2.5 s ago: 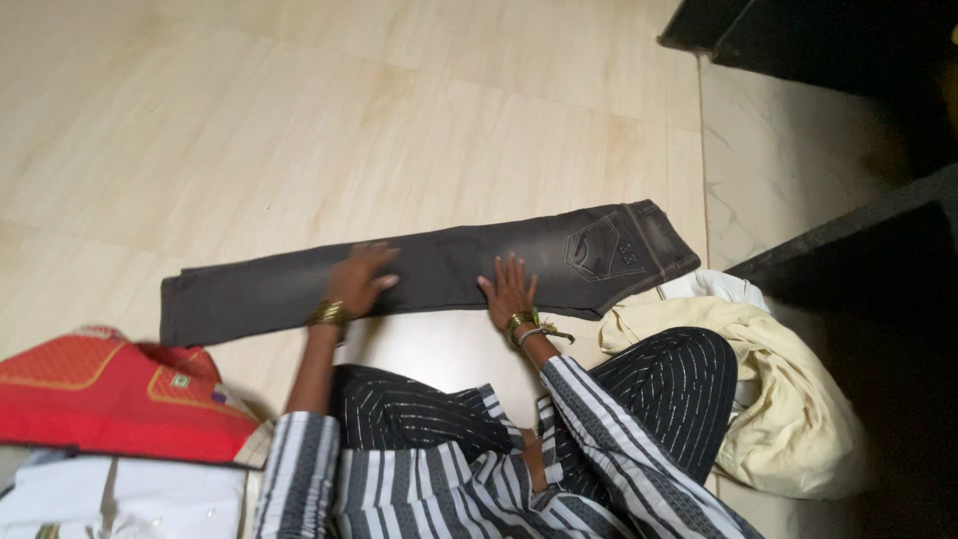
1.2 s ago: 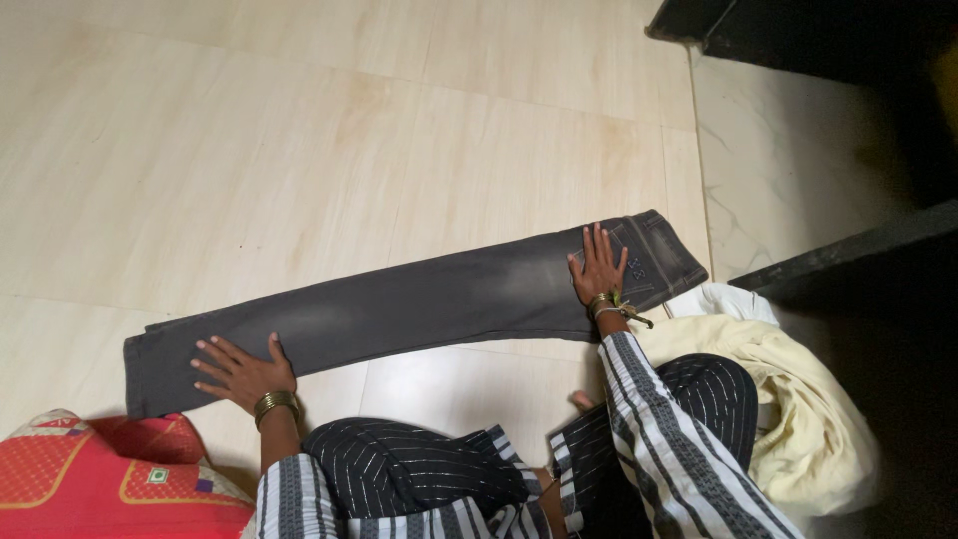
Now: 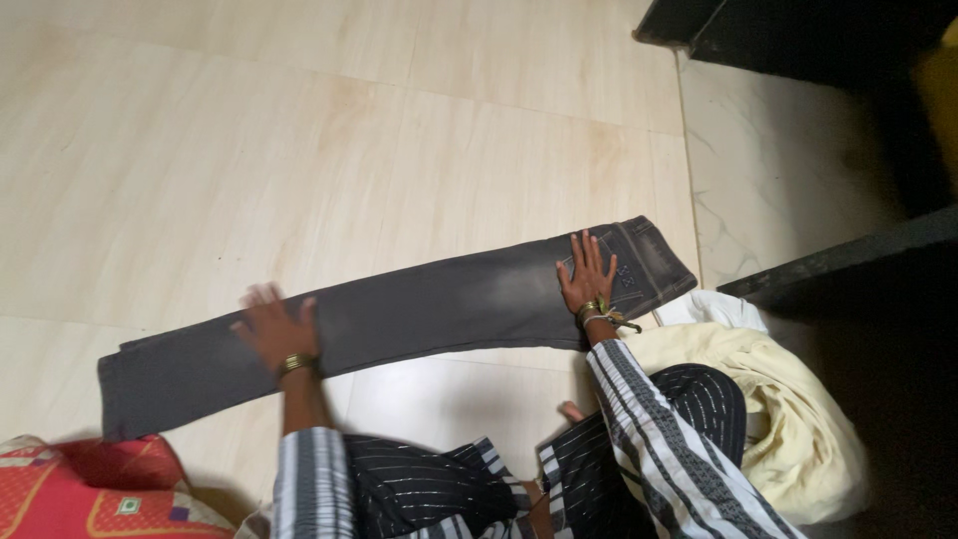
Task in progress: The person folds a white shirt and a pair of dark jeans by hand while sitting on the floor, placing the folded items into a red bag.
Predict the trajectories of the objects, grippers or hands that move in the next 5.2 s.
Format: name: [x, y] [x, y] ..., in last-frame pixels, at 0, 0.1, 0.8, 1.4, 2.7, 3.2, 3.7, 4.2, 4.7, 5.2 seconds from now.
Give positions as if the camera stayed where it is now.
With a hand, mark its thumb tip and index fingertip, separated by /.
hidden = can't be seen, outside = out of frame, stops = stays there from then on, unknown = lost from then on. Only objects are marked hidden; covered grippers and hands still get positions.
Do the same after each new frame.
left hand: [309, 299]/[268, 282] [256, 319]/[210, 311] [250, 312]/[190, 329] [388, 309]/[366, 281] [200, 363]/[147, 355] [384, 304]/[336, 288] [388, 311]/[367, 280] [264, 332]/[209, 321] [401, 332]/[366, 308] [342, 343]/[300, 323]
right hand: [559, 264]/[574, 236] [560, 265]/[575, 237] [558, 263]/[575, 236] [427, 302]/[428, 269] [516, 275]/[536, 241] [515, 273]/[535, 240] [516, 275]/[535, 243] [519, 276]/[536, 245] [496, 276]/[518, 248] [484, 319]/[499, 283]

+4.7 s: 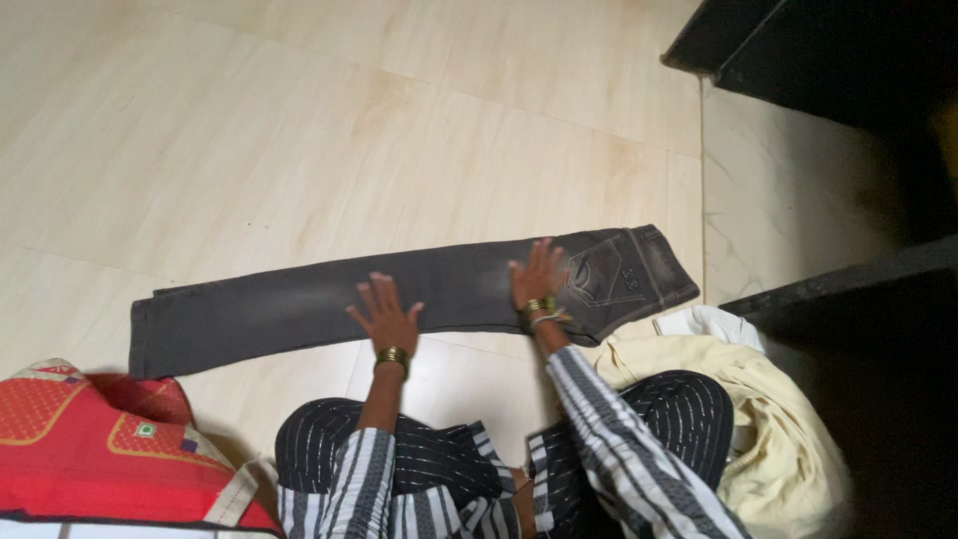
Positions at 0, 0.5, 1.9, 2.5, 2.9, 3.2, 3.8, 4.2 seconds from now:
dark jeans: [431, 290] [431, 288] [486, 278] [501, 280] [507, 277] [509, 273] [508, 284] [512, 296]
left hand: [418, 301]/[388, 274] [363, 302]/[327, 279] [406, 319]/[392, 274] [339, 294]/[326, 280] [341, 293]/[334, 283] [356, 296]/[316, 283] [365, 299]/[322, 298] [377, 303]/[337, 266]
right hand: [511, 260]/[536, 236] [497, 297]/[514, 266] [529, 287]/[553, 261] [442, 272]/[462, 260] [441, 269]/[455, 282] [458, 276]/[469, 266] [410, 287]/[434, 251] [417, 309]/[442, 271]

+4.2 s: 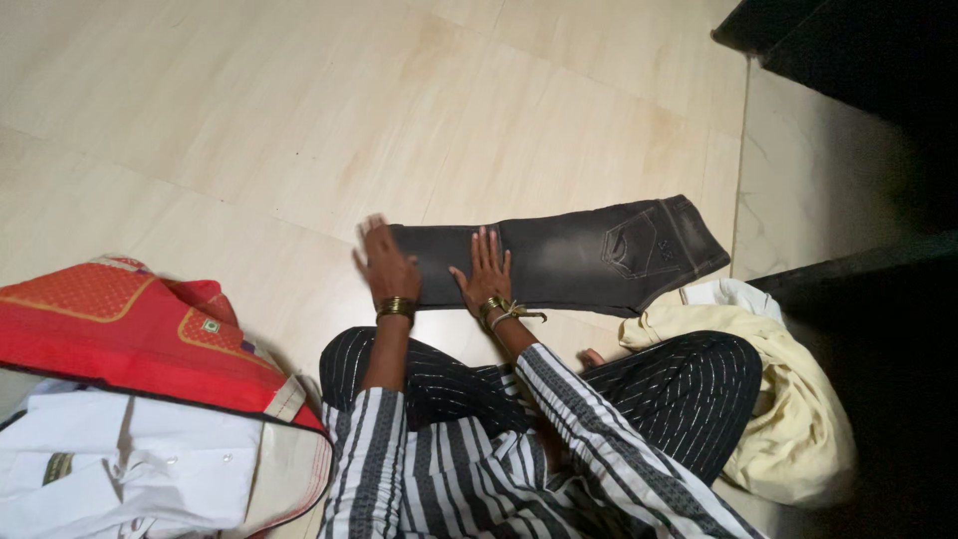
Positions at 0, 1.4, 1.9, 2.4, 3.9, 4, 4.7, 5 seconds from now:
dark jeans: [545, 262] [547, 264] [558, 264] [573, 264] [574, 266] [567, 272] [549, 285] [548, 288]
left hand: [413, 258]/[379, 217] [406, 263]/[382, 250] [485, 271]/[470, 242] [503, 286]/[492, 252] [477, 286]/[446, 281] [467, 293]/[443, 289] [484, 281]/[458, 251] [490, 286]/[465, 256]
right hand: [451, 267]/[477, 232] [427, 268]/[448, 230] [489, 240]/[471, 239] [547, 243]/[562, 230] [519, 263]/[542, 232] [512, 268]/[535, 239] [500, 277]/[512, 244] [538, 270]/[561, 244]

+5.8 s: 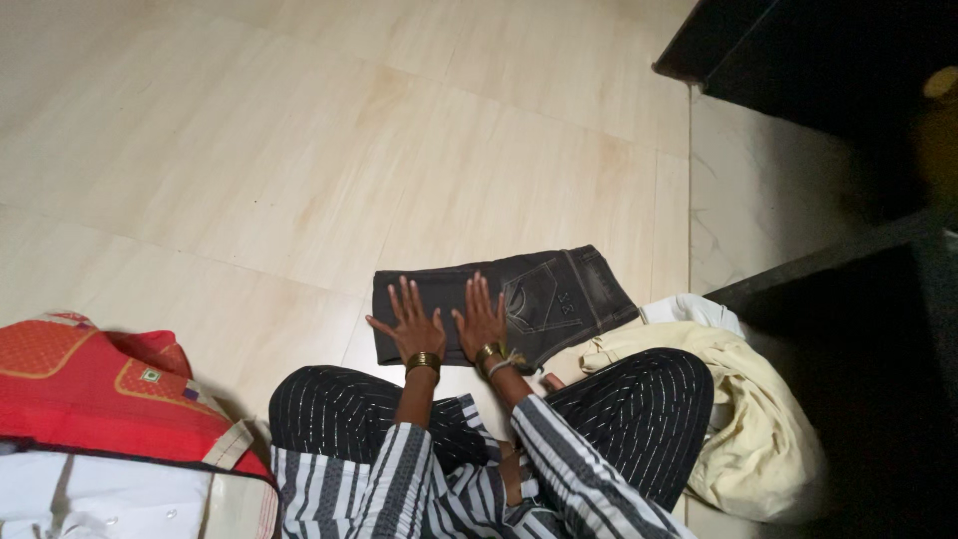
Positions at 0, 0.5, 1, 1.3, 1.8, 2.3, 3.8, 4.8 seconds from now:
right hand: [454, 311]/[471, 280] [441, 283]/[463, 254] [437, 276]/[462, 247] [444, 316]/[458, 284] [437, 294]/[458, 260] [435, 278]/[458, 245] [444, 314]/[465, 282] [416, 309]/[422, 274]

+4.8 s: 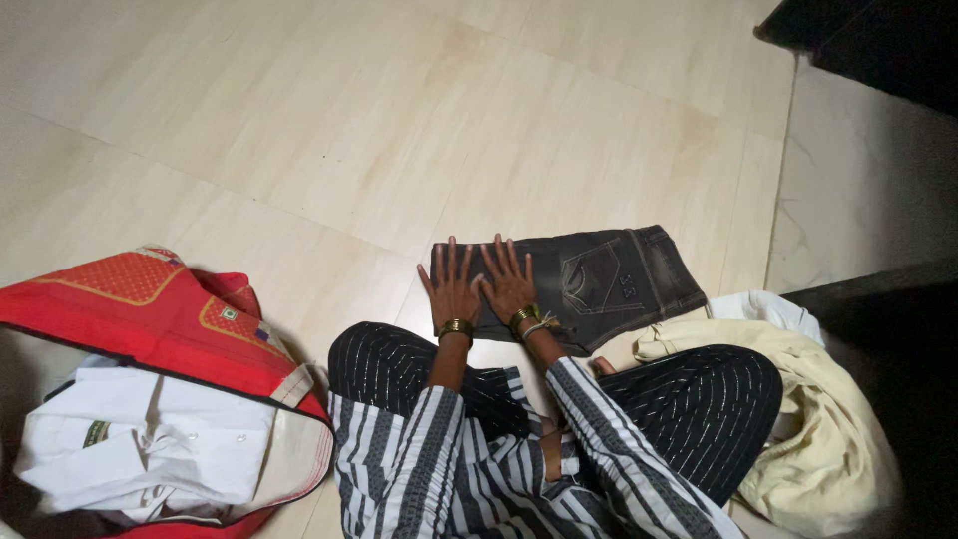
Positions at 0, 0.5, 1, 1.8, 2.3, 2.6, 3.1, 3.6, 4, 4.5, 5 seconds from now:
dark jeans: [561, 284] [556, 289] [563, 287] [562, 288] [563, 285] [565, 285] [526, 287] [489, 262] [498, 263] [506, 261] [514, 281]
left hand: [480, 274]/[470, 242] [466, 270]/[428, 239] [469, 293]/[428, 269] [468, 291]/[439, 285] [470, 289]/[437, 281] [470, 286]/[437, 279] [439, 285]/[416, 277] [488, 253]/[461, 225] [503, 299]/[480, 255] [486, 288]/[493, 243] [517, 290]/[515, 258]
right hand: [476, 279]/[484, 245] [547, 241]/[570, 202] [474, 302]/[481, 267] [525, 283]/[545, 251] [525, 282]/[544, 250] [527, 282]/[546, 249] [477, 282]/[497, 251] [498, 213]/[481, 218] [546, 255]/[559, 240] [551, 280]/[564, 244] [531, 316]/[535, 305]

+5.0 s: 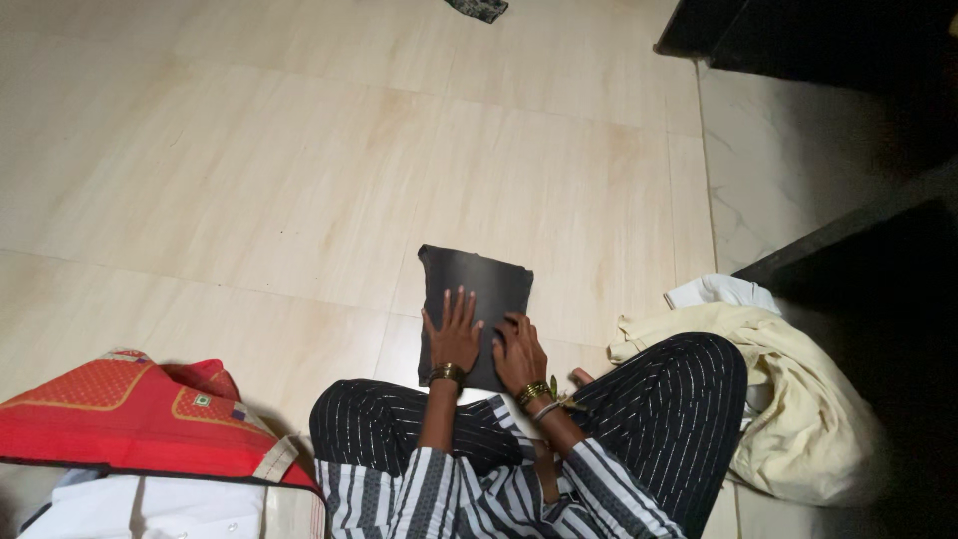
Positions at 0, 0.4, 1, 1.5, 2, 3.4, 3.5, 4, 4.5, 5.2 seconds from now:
left hand: [480, 322]/[472, 293] [469, 328]/[465, 298] [456, 318]/[444, 296] [447, 308]/[425, 290] [443, 305]/[430, 288] [465, 343]/[440, 312] [463, 344]/[441, 313] [458, 344]/[439, 315] [454, 341]/[440, 313] [478, 329]/[444, 305]
right hand: [497, 344]/[499, 332] [464, 312]/[489, 285] [459, 318]/[463, 286] [428, 284]/[429, 255] [454, 332]/[458, 301] [466, 324]/[480, 289] [468, 327]/[480, 292] [467, 317]/[483, 283] [462, 330]/[474, 296] [450, 345]/[448, 307]

